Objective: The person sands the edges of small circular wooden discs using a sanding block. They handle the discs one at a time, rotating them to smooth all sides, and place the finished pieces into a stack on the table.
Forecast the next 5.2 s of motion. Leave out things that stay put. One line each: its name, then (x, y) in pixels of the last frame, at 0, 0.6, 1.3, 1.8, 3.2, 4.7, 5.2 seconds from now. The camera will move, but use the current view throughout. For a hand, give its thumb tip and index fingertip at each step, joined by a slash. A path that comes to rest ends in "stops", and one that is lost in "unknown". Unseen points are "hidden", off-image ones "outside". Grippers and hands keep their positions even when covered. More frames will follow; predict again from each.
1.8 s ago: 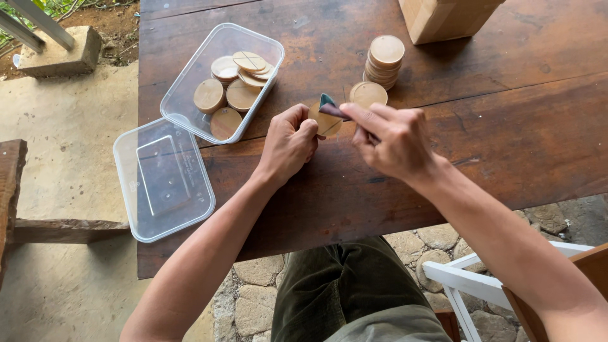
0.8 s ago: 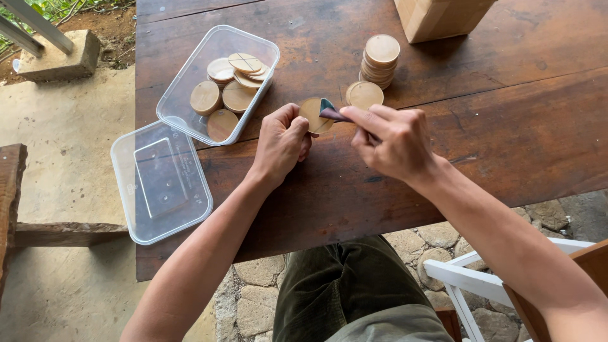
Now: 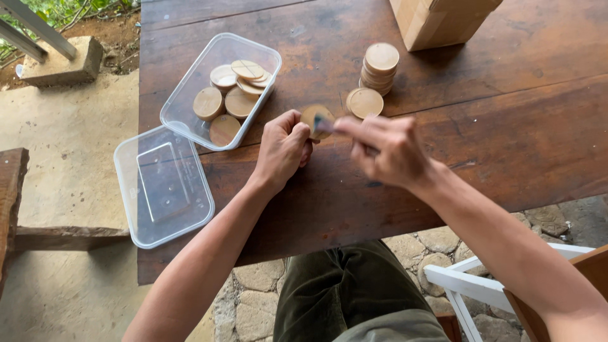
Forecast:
folded dark red sandpaper: (330, 127) (352, 110) (372, 87) (391, 84) (413, 21) (425, 34) (417, 43)
round wooden disc: (317, 122) (326, 122) (349, 110) (368, 100) stops
left hand: (307, 129)/(315, 137) (315, 131)/(324, 139) (330, 131)/(336, 136) (334, 137)/(335, 134) (366, 39)/(383, 46) (371, 89)/(376, 53) (363, 88)/(376, 52)
right hand: (355, 140)/(335, 130) (354, 119)/(346, 101) (367, 100)/(379, 87) (392, 95)/(401, 85) (408, 34)/(398, 42) (422, 51)/(414, 53) (415, 58)/(410, 66)

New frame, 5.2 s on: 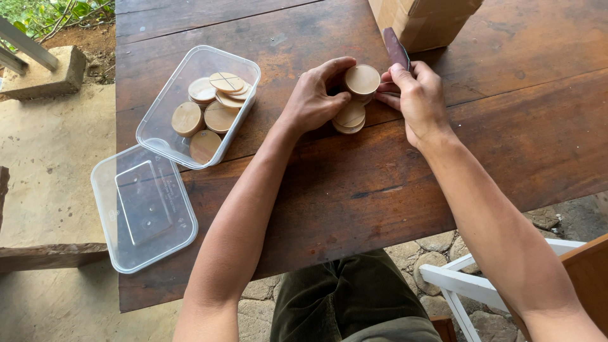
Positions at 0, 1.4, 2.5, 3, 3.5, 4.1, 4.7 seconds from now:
folded dark red sandpaper: (396, 51) (383, 57) (390, 45) (360, 74) (350, 84) (340, 93) (343, 90)
round wooden disc with cross mark: (226, 82) (226, 82) (270, 59) (344, 103) (325, 117) (320, 120) (324, 122)
left hand: (345, 97)/(356, 61) (208, 92)/(213, 65) (263, 47)/(262, 69) (334, 99)/(349, 96) (332, 144)/(320, 87) (317, 114)/(319, 144) (343, 142)/(329, 100)
right hand: (395, 66)/(390, 74) (384, 73)/(383, 78) (388, 67)/(387, 71) (351, 99)/(354, 93) (338, 107)/(345, 110) (335, 111)/(343, 119) (338, 110)/(345, 125)

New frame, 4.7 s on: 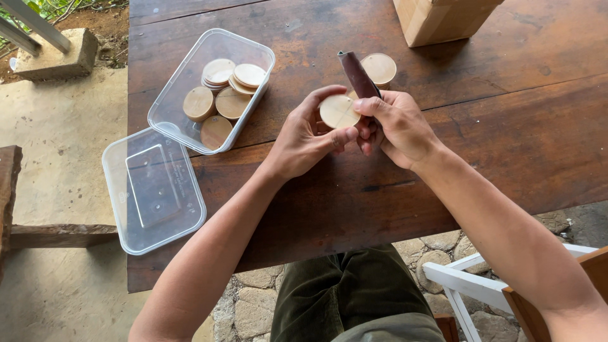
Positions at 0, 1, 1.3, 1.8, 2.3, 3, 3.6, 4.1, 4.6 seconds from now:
folded dark red sandpaper: (360, 79) (345, 90) (338, 117) (340, 128) (340, 127) (345, 137) (338, 123) (341, 140) (355, 122)
round wooden disc with cross mark: (339, 111) (322, 120) (317, 121) (323, 125) (326, 125) stops
left hand: (357, 132)/(345, 89) (357, 134)/(338, 101) (351, 138)/(332, 114) (352, 149)/(340, 113) (353, 153)/(341, 113) (357, 155)/(343, 127) (353, 152)/(342, 122) (354, 158)/(347, 128) (353, 151)/(339, 124)
right hand: (353, 100)/(360, 116) (345, 108)/(343, 117) (351, 119)/(335, 107) (356, 122)/(336, 113) (340, 129)/(337, 119) (345, 138)/(339, 135) (340, 122)/(334, 117) (340, 138)/(330, 137) (357, 121)/(349, 115)

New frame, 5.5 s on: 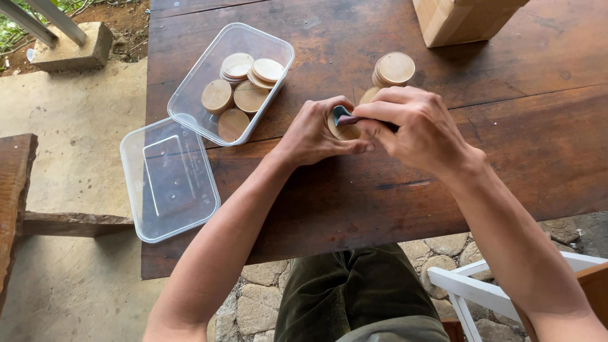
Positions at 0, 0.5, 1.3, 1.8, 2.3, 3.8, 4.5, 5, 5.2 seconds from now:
folded dark red sandpaper: (353, 120) (348, 119) (351, 134) (344, 129) (344, 131) (361, 128) (345, 116) (343, 113) (346, 138)
left hand: (369, 149)/(355, 118) (374, 155)/(351, 128) (372, 152)/(356, 122) (371, 147)/(359, 116) (369, 145)/(357, 119) (366, 144)/(352, 125) (368, 144)/(347, 124) (369, 142)/(344, 126) (362, 150)/(351, 126)
right hand: (357, 120)/(351, 115) (358, 119)/(343, 114) (367, 129)/(352, 131) (366, 144)/(344, 135) (370, 125)/(344, 129) (373, 119)/(353, 126) (360, 106)/(340, 111) (362, 109)/(337, 115) (367, 126)/(340, 138)

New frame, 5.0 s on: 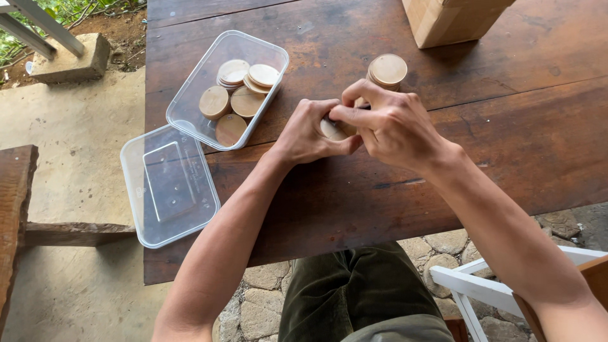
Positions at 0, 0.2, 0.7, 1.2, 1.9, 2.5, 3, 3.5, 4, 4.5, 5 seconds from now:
folded dark red sandpaper: (338, 116) (342, 141) (353, 130) (338, 127) (320, 141) (322, 130) (324, 134) (317, 140) (313, 136) (308, 131) (304, 132)
round wooden disc with cross mark: (337, 127) (337, 128) (330, 126) (331, 118) (325, 124) (322, 124) (318, 132) (313, 129) (312, 125) (310, 122) (310, 120)
left hand: (364, 143)/(340, 129) (359, 152)/(347, 128) (356, 145)/(342, 127) (359, 136)/(345, 108) (295, 94)/(335, 98) (293, 90)/(333, 91) (287, 90)/(333, 88) (283, 88)/(330, 82) (283, 88)/(331, 80) (280, 87)/(326, 75) (280, 88)/(327, 76)
right hand: (357, 111)/(333, 118) (362, 128)/(336, 141) (371, 120)/(346, 128) (357, 122)/(332, 122) (336, 143)/(316, 135) (349, 144)/(323, 124) (348, 161)/(323, 130) (333, 161)/(314, 137) (327, 151)/(313, 127) (318, 148)/(304, 129) (314, 149)/(299, 130)

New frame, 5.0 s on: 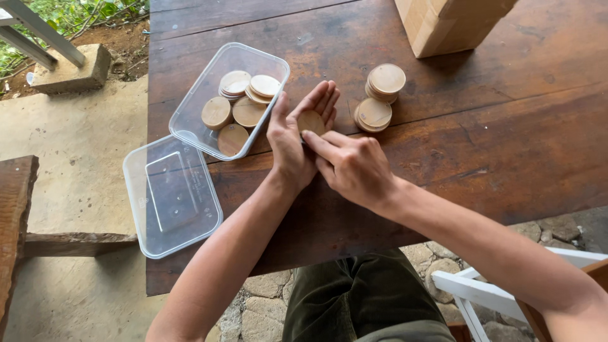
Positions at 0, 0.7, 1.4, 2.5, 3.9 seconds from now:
folded dark red sandpaper: (305, 138) (317, 124) (312, 135) (313, 115) (309, 137)
left hand: (281, 95)/(327, 82) (282, 93)/(328, 85) (271, 85)/(318, 72) (287, 93)/(326, 82) (275, 90)/(320, 79)
right hand: (315, 154)/(300, 136) (327, 139)/(310, 120) (322, 151)/(308, 130) (321, 131)/(307, 111) (319, 159)/(305, 132)

